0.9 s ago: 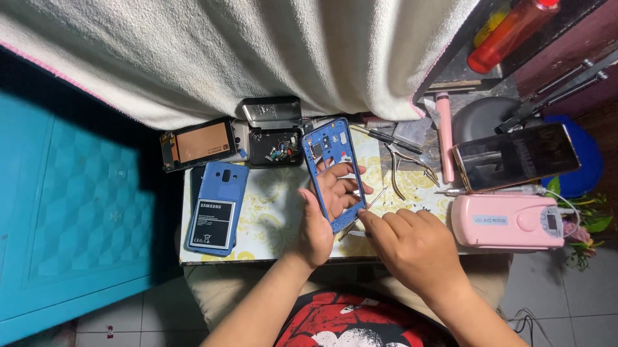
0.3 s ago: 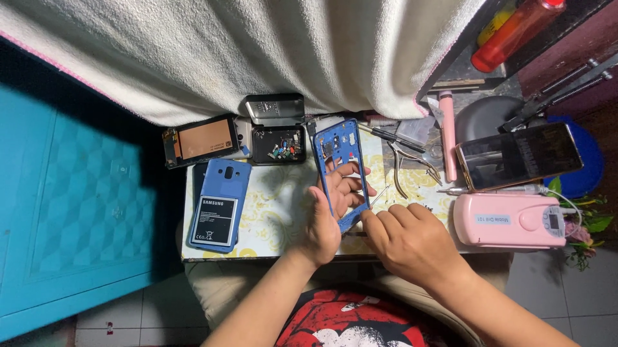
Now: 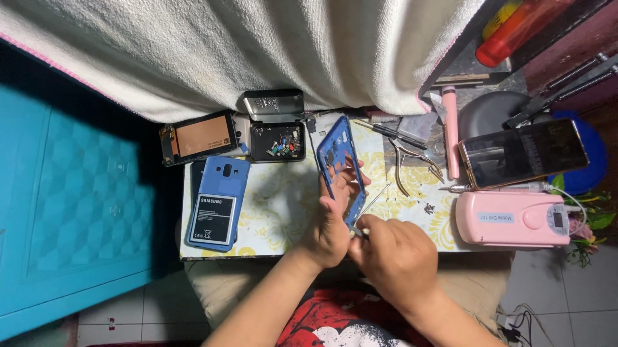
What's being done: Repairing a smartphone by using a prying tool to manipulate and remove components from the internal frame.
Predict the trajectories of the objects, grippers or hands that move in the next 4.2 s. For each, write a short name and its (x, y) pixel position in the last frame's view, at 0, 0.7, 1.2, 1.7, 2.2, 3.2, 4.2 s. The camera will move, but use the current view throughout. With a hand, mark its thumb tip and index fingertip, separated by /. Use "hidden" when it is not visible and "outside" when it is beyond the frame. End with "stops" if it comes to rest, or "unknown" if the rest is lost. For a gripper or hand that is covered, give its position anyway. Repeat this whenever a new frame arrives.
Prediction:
blue phone inner frame: (342, 172) (334, 167) (332, 163) (335, 164) (348, 167) (369, 173) (352, 170)
left hand: (323, 204)/(353, 162) (302, 176)/(336, 145) (300, 169)/(337, 145) (303, 170)/(340, 147) (312, 172)/(361, 158) (331, 178)/(377, 168) (322, 182)/(374, 173)
right hand: (363, 229)/(365, 225) (409, 223)/(426, 203) (358, 219)/(360, 214) (361, 221)/(362, 218) (351, 222)/(350, 219) (352, 223)/(352, 219) (367, 225)/(363, 231)

